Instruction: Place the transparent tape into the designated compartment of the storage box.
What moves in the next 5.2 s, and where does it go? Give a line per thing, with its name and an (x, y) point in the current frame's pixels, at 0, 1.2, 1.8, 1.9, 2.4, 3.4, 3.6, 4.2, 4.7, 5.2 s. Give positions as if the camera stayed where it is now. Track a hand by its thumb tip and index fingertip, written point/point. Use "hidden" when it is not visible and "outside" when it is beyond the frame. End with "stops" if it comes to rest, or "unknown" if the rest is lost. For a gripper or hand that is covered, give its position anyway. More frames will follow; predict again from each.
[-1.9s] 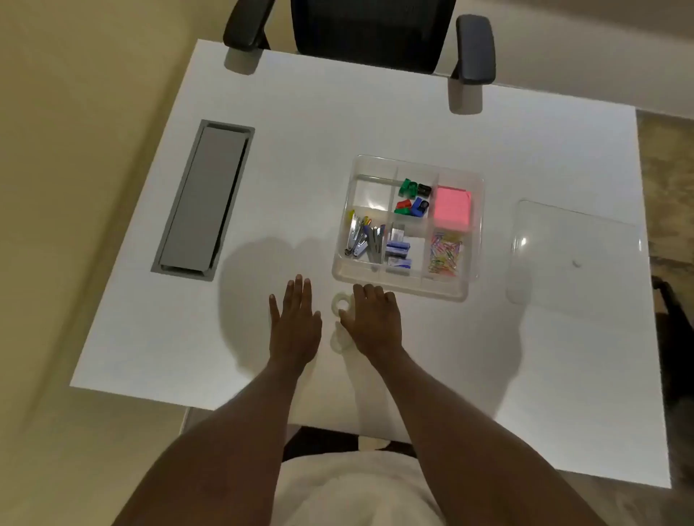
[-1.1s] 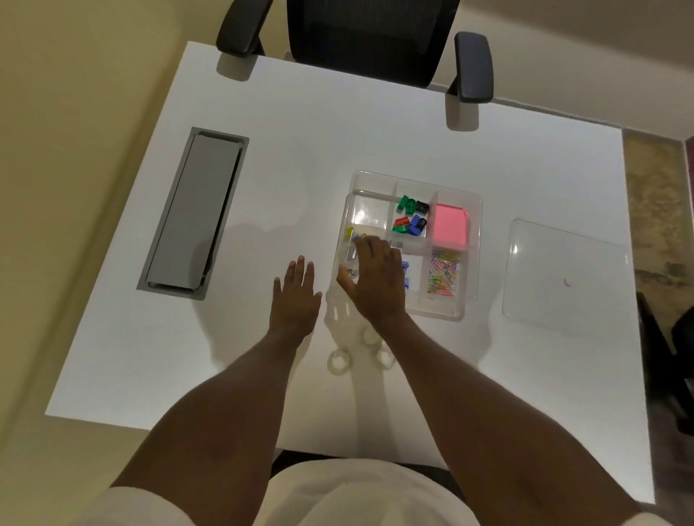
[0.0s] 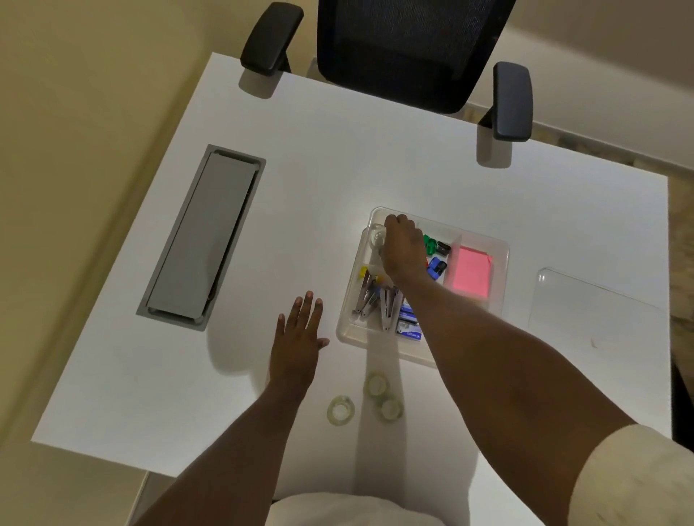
transparent tape roll: (376, 385) (376, 385) (368, 385) (364, 378) (392, 273) (388, 248) (395, 246) stops
transparent tape roll: (390, 409) (390, 409) (390, 409) (390, 409) (390, 409) (390, 409) (390, 409) (390, 409) (386, 403) (406, 305)
left hand: (325, 336)/(315, 298) (322, 349)/(315, 313) (323, 349)/(315, 313) (324, 350)/(315, 313) (322, 348)/(315, 311) (320, 345)/(313, 311) (321, 347)/(313, 313) (325, 364)/(315, 327) (323, 370)/(314, 333) (334, 345)/(323, 307)
right hand: (395, 243)/(391, 231) (370, 397)/(384, 370) (360, 400)/(371, 373) (359, 392)/(369, 365) (389, 285)/(397, 261) (401, 257)/(397, 240) (392, 285)/(390, 270) (381, 416)/(395, 387) (381, 415)/(394, 387) (395, 317)/(410, 289)

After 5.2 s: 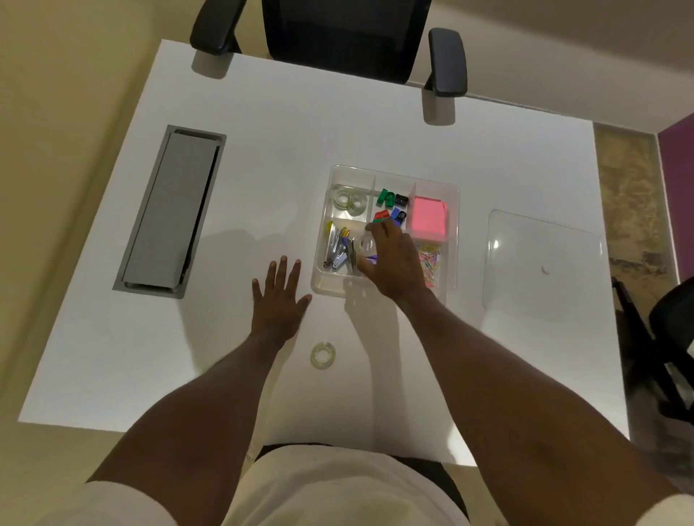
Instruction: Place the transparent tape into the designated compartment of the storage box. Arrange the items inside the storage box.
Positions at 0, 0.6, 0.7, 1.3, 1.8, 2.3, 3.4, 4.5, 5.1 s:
transparent tape roll: (368, 243) (340, 216) (340, 216) (341, 208) (341, 208) (341, 208) (341, 208) (341, 208) hidden
transparent tape roll: (323, 355) (323, 355) (323, 355) (323, 355) (323, 355) (322, 352) (357, 212) stops
left hand: (308, 294)/(295, 261) (309, 295)/(293, 261) (309, 295)/(293, 261) (310, 294)/(294, 260) (312, 298)/(296, 261) (311, 301)/(296, 262) (311, 302)/(296, 261) (308, 297)/(294, 262) (339, 211)/(334, 191)
right hand: (359, 255)/(370, 228) (340, 205)/(352, 186) (339, 207)/(352, 187) (344, 219)/(347, 206) (326, 309)/(330, 294) (320, 368)/(319, 335) (356, 218)/(362, 197) (364, 216)/(370, 203) (377, 220)/(372, 202)

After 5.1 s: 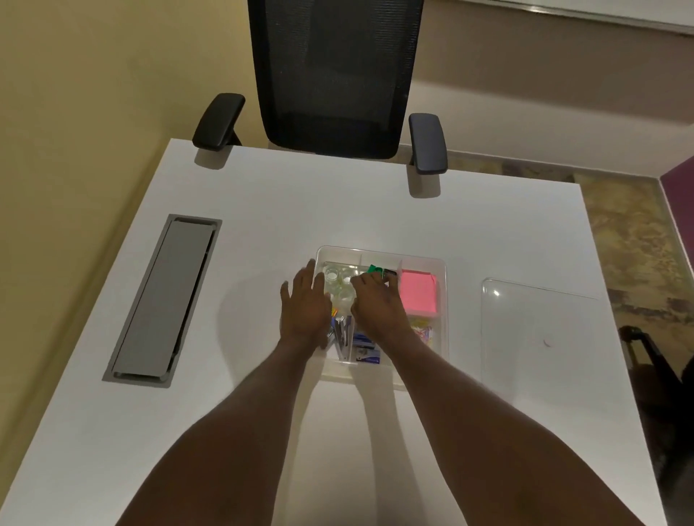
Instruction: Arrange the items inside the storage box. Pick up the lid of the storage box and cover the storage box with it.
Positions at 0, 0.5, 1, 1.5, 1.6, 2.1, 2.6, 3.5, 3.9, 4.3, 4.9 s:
left hand: (324, 295)/(320, 273) (332, 281)/(327, 273) (335, 278)/(329, 271) (341, 280)/(338, 274) (341, 278)/(338, 273) (323, 289)/(322, 282) (331, 283)/(330, 291) (333, 289)/(332, 290) (329, 301)/(321, 288) (342, 324)/(331, 304) (475, 373)/(462, 347)
right hand: (361, 302)/(356, 284) (350, 281)/(350, 272) (342, 285)/(347, 270) (344, 289)/(348, 269) (345, 288)/(349, 268) (355, 304)/(354, 298) (341, 300)/(350, 303) (345, 304)/(353, 299) (358, 313)/(361, 301) (388, 344)/(390, 324) (540, 385)/(547, 365)

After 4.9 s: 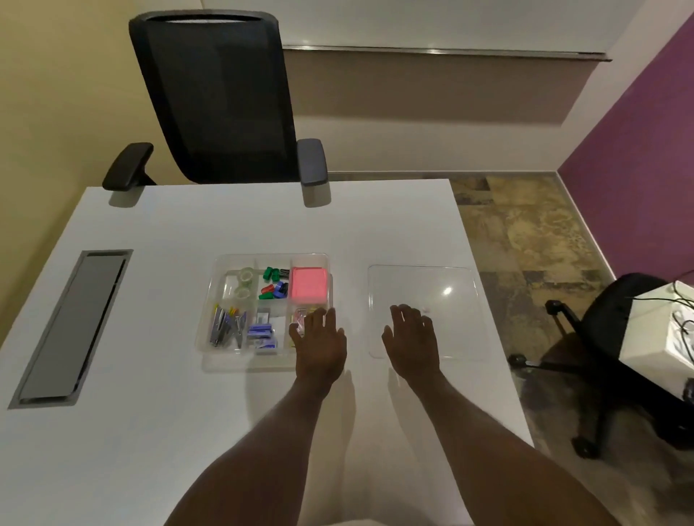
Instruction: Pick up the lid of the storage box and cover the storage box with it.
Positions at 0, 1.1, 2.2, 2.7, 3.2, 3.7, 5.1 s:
clear plastic lid: (425, 311) (427, 309) (366, 271) (282, 252) (251, 262) (259, 283) (269, 298)
left hand: (341, 336)/(333, 318) (377, 307)/(367, 302) (286, 272)/(285, 259) (191, 257)/(199, 247) (159, 264)/(169, 262) (188, 291)/(184, 285) (204, 296)/(198, 289)
right hand: (396, 337)/(403, 320) (466, 299)/(481, 296) (437, 262)/(434, 250) (364, 243)/(358, 240) (336, 243)/(333, 249) (320, 281)/(330, 279) (323, 294)/(336, 291)

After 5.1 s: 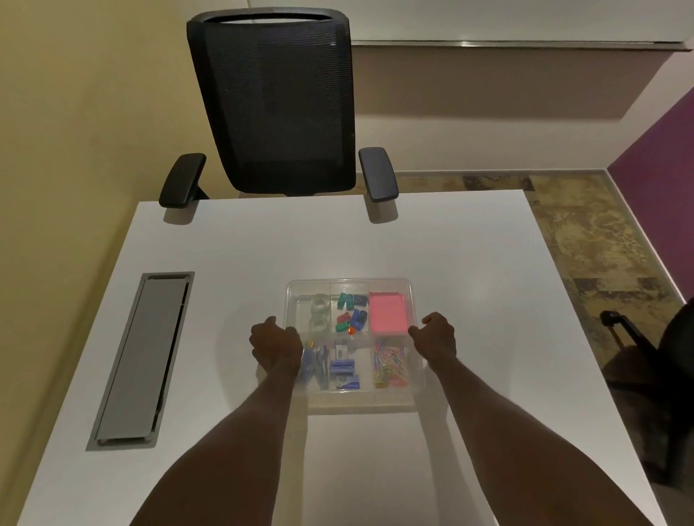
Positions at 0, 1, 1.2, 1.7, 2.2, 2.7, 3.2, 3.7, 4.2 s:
left hand: (286, 332)/(276, 323) (374, 298)/(368, 272) (321, 298)/(307, 274) (306, 307)/(292, 284) (318, 345)/(306, 321) (317, 346)/(304, 321) (318, 348)/(304, 322) (317, 346)/(305, 321) (331, 378)/(319, 344)
right hand: (412, 330)/(424, 325) (390, 312)/(403, 282) (389, 313)/(403, 282) (389, 312)/(401, 281) (389, 313)/(401, 282) (392, 317)/(402, 290) (398, 348)/(409, 324) (398, 349)/(403, 328) (374, 376)/(385, 348)

